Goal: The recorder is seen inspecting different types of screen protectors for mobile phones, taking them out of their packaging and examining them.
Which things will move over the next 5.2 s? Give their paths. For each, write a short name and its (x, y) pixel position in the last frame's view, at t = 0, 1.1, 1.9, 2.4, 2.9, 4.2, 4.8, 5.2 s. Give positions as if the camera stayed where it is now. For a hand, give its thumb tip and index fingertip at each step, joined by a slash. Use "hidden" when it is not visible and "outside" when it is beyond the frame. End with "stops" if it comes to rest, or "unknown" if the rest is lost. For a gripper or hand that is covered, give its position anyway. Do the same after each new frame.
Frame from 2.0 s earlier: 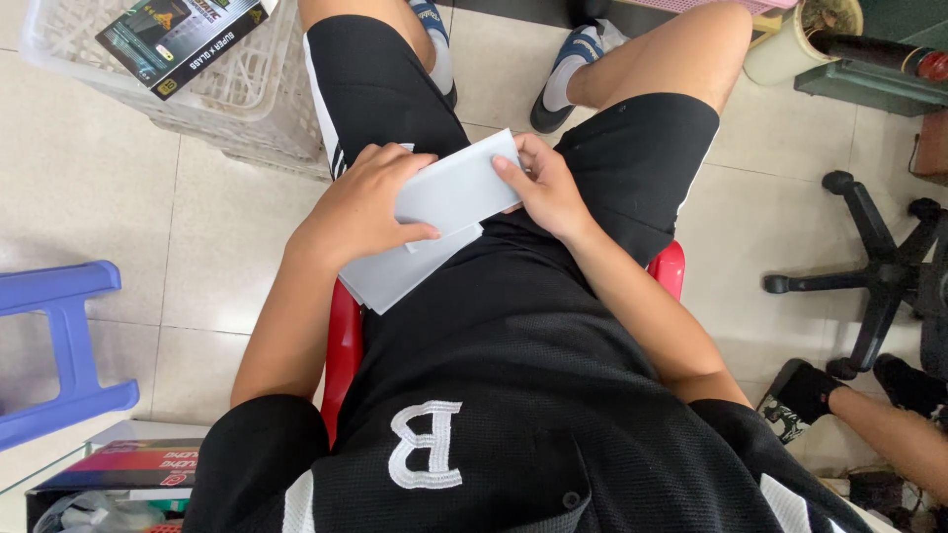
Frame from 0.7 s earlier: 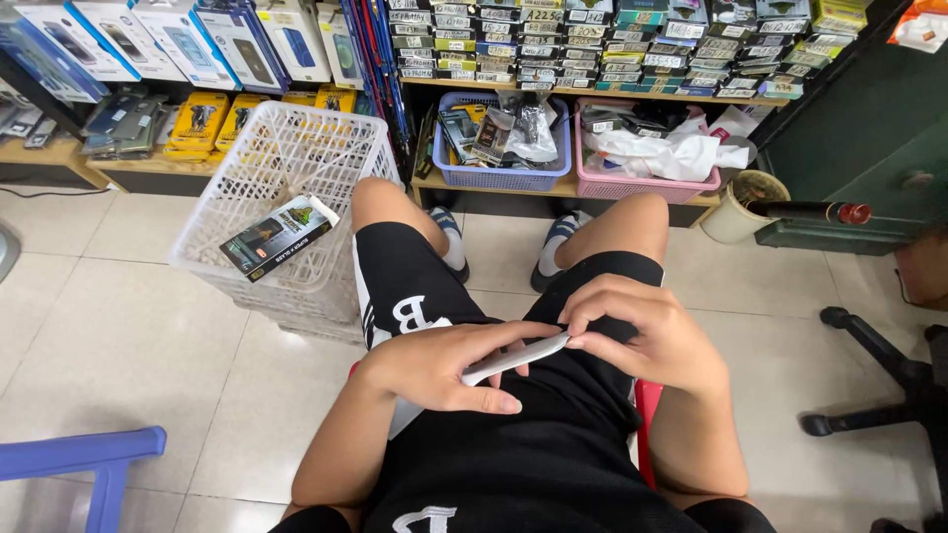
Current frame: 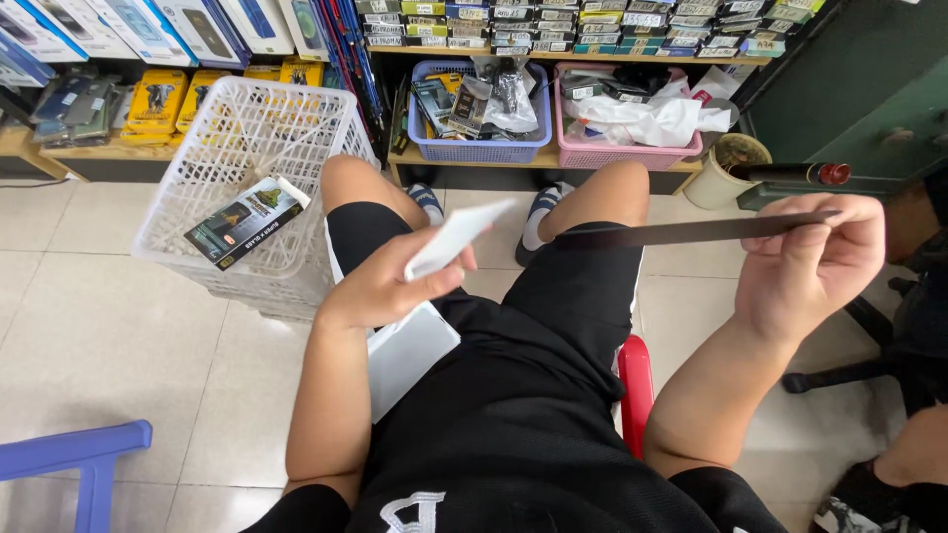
white protective sleeve: (456, 237) (394, 177) (388, 173) (506, 214) (495, 240) (499, 260) (483, 251) (480, 247)
matte black screen protector: (696, 231) (450, 240) (446, 224) (517, 291) (540, 252) (604, 211) (513, 224) hidden
left hand: (463, 283)/(481, 259) (391, 201)/(494, 207) (391, 200)/(480, 189) (496, 237)/(553, 287) (504, 254)/(526, 239) (498, 254)/(495, 230) (490, 240)/(490, 217) (490, 241)/(487, 221)
right hand: (779, 219)/(787, 225) (452, 408)/(421, 362) (473, 390)/(438, 327) (593, 235)/(530, 176) (569, 235)/(580, 206) (677, 216)/(722, 202) (531, 249)/(535, 237) (518, 252)/(524, 229)

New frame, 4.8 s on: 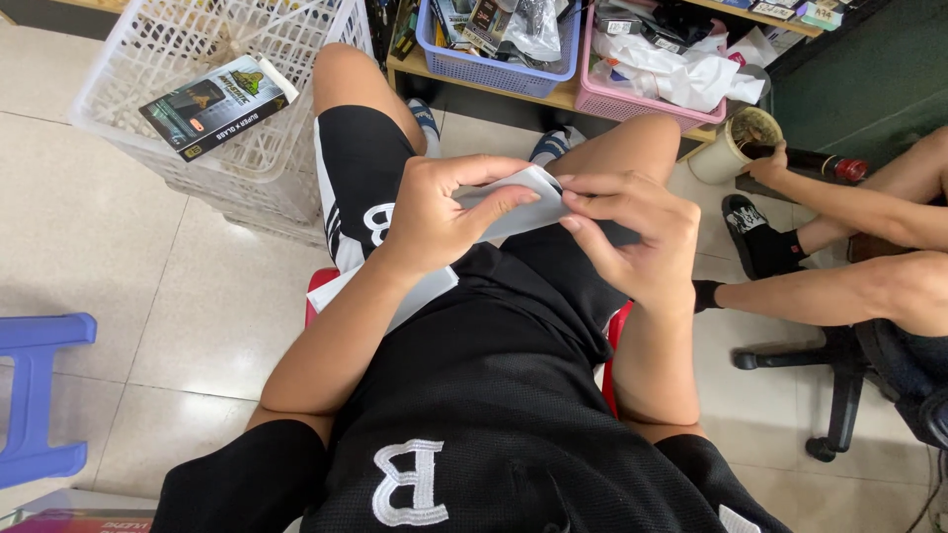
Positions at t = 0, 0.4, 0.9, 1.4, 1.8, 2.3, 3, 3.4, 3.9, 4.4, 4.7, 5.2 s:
screen protector retail box: (219, 107) (219, 107) (219, 107) (227, 94) (397, 121) (440, 204) (457, 199) (456, 200) (457, 203) (450, 211) (450, 221) (458, 223)
white protective sleeve: (515, 207) (512, 202) (527, 219) (567, 207) (560, 210) (575, 272) (538, 289) (535, 299) (609, 252) (583, 219) (562, 208) (538, 197)
left hand: (527, 197)/(530, 169) (527, 198)/(528, 174) (383, 96)/(378, 72) (273, 127)/(193, 46) (425, 156)/(346, 77) (490, 250)/(425, 169) (485, 230)/(454, 159) (480, 234)/(453, 157) (476, 236)/(462, 155) (479, 252)/(463, 155) (477, 258)/(488, 171) (486, 257)/(479, 166)
right hand: (569, 213)/(578, 200) (552, 214)/(565, 189) (579, 205)/(587, 195) (627, 187)/(637, 185) (631, 190)/(642, 188) (675, 246)/(689, 228) (548, 258)/(547, 244) (542, 270)/(541, 259) (708, 233)/(728, 218) (683, 247)/(712, 243) (625, 217)/(643, 196) (566, 252)/(607, 167)

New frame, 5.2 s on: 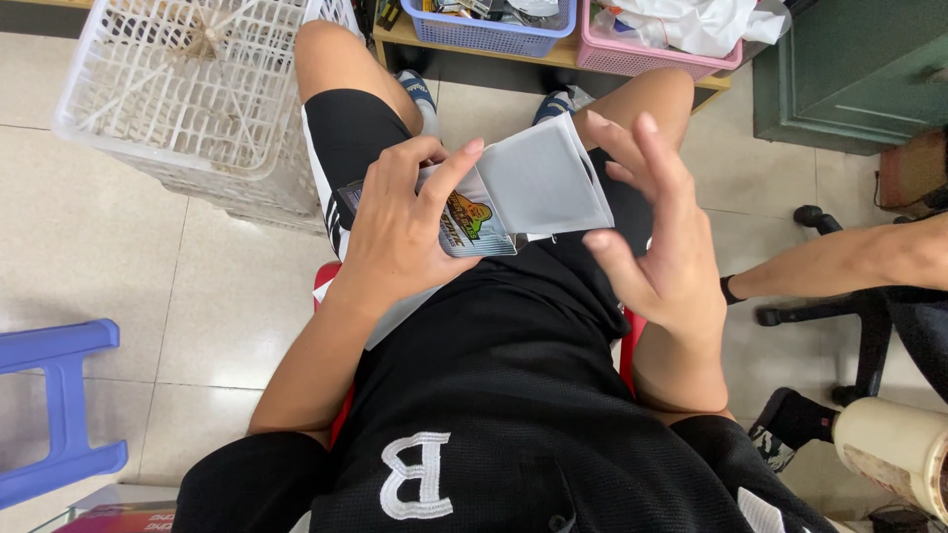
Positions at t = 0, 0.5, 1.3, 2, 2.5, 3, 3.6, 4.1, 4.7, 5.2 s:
screen protector retail box: (456, 212) (455, 203) (244, 89) (226, 115) stops
white protective sleeve: (400, 314) (400, 314) (420, 260) (509, 240) (512, 263) (539, 275) (569, 208) (589, 249) (456, 98) (442, 99)
matte black screen protector: hidden hidden hidden hidden hidden hidden (657, 313) (615, 273) (511, 157) (506, 160)
left hand: (490, 241)/(476, 147) (484, 234)/(454, 131) (288, 107)/(222, 36) (504, 302)/(545, 242) (515, 321)/(554, 249) (526, 324)/(559, 261) (552, 255)/(592, 224) (573, 305)/(613, 284) (453, 146)/(558, 156) (441, 142)/(529, 145)
right hand: (575, 237)/(617, 140) (528, 260)/(515, 195) (461, 225)/(459, 209) (569, 207)/(597, 189) (570, 253)/(572, 236) (603, 282)/(621, 262) (773, 289)/(761, 260) (666, 234)/(662, 219) (501, 357)/(474, 285) (496, 367)/(456, 273)

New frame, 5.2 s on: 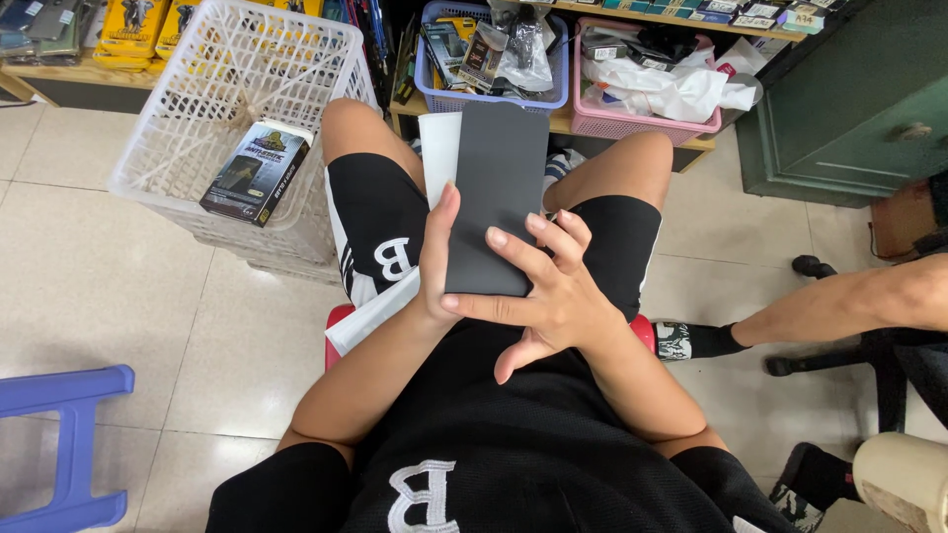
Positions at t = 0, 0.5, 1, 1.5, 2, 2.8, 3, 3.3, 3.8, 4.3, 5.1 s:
screen protector retail box: (256, 172) (256, 172) (256, 172) (256, 172) (256, 172) (256, 172) (256, 172) (256, 172) (256, 172) (260, 152) (463, 177)
white protective sleeve: (440, 151) (506, 183) (536, 218) (543, 243) (545, 232) (541, 234) (539, 231) (531, 231) (537, 243) (539, 224) (491, 240)
matte black screen protector: (496, 200) (540, 251) (567, 266) (609, 251) (741, 238) (641, 212) (605, 210) (570, 210) hidden hidden hidden
left hand: (440, 187)/(516, 187) (497, 217)/(563, 256) (535, 257)/(575, 278) (531, 241)/(534, 222) (528, 235)/(529, 211) (533, 236)/(532, 215) (529, 231)/(525, 210) (530, 229)/(528, 208) (417, 166)/(416, 151) (294, 181)/(227, 124) (476, 220)/(457, 153)
right hand: (492, 386)/(455, 299) (612, 294)/(537, 196) (608, 232)/(618, 184) (649, 239)/(663, 223) (843, 240)/(907, 220) (691, 219)/(743, 213) (630, 219)/(648, 209) (583, 230)/(597, 220) (569, 241)/(579, 227) (588, 216)/(609, 209) (516, 243)/(518, 232)

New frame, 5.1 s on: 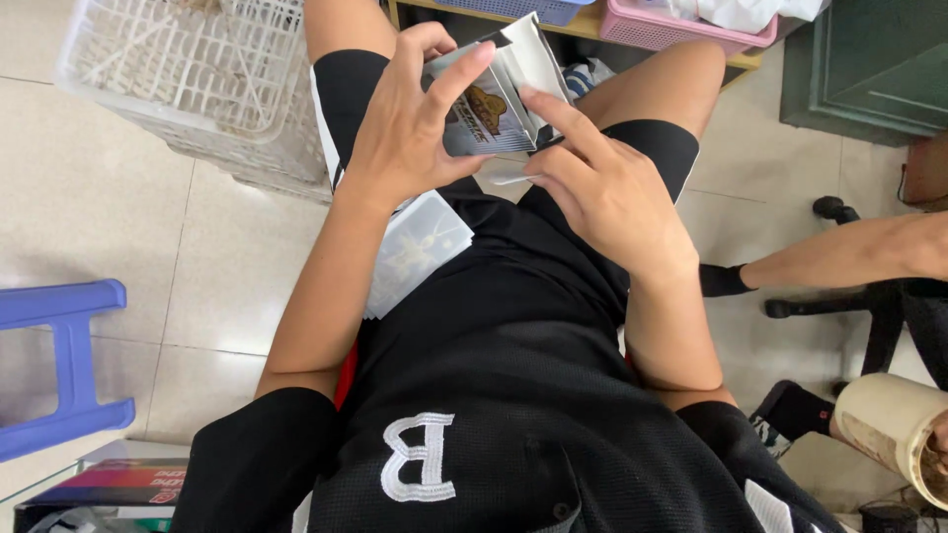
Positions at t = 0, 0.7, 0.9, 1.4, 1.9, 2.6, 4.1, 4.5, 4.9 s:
screen protector retail box: (486, 98) (506, 122) (507, 105) (519, 120) (517, 120) (519, 149) (258, 80) stops
white protective sleeve: (511, 179) (553, 197) (616, 146) (673, 116) (696, 132) (633, 150) hidden hidden hidden
white protective sleeve: (421, 249) (421, 249) (421, 249) (421, 249) (421, 249) (421, 249) (488, 213) (570, 297) (560, 306)
left hand: (492, 150)/(478, 63) (495, 159)/(489, 80) (505, 165)/(509, 87) (505, 164)/(495, 70) (499, 166)/(484, 73) (496, 181)/(519, 104) (343, 98)/(309, 29) (568, 386)/(610, 253) (560, 359)/(602, 279)
right hand: (540, 184)/(544, 171) (603, 180)/(626, 164) (704, 149)/(735, 143) (756, 159)/(815, 139) (777, 152)/(824, 141) (689, 157)/(710, 139) (534, 182)/(533, 166) (606, 276)/(638, 267) (608, 282)/(633, 264)

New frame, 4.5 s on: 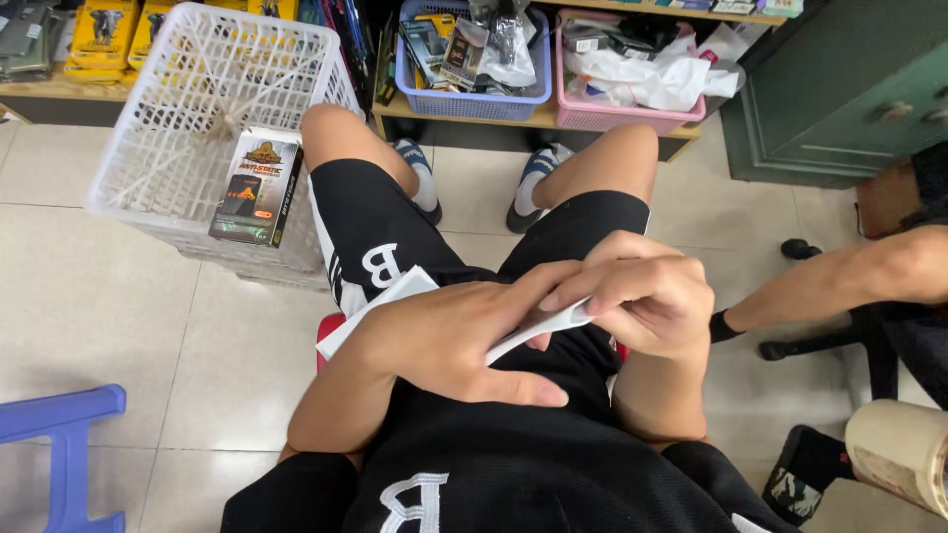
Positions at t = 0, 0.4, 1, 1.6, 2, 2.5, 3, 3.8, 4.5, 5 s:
white protective sleeve: (536, 329) (532, 341) (521, 311) (528, 318) (525, 309) (539, 301) (542, 308) (554, 289) (541, 236) (452, 190)
glossy screen protector with gold warrior print: hidden hidden hidden hidden hidden hidden hidden (619, 260) (565, 254) (499, 200)
left hand: (549, 412)/(576, 292) (541, 388)/(572, 316) (532, 342)/(544, 292) (535, 350)/(547, 307) (540, 345)/(544, 299) (546, 345)/(549, 311) (553, 346)/(554, 312) (551, 320)/(559, 296) (520, 249)/(600, 271) (445, 205)/(548, 191)
right hand: (570, 311)/(595, 300) (574, 316)/(591, 298) (564, 290)/(561, 281) (563, 311)/(564, 294) (554, 295)/(547, 276) (577, 280)/(577, 265) (578, 299)/(593, 277) (610, 265)/(627, 245) (614, 204)/(625, 178) (583, 282)/(636, 184)

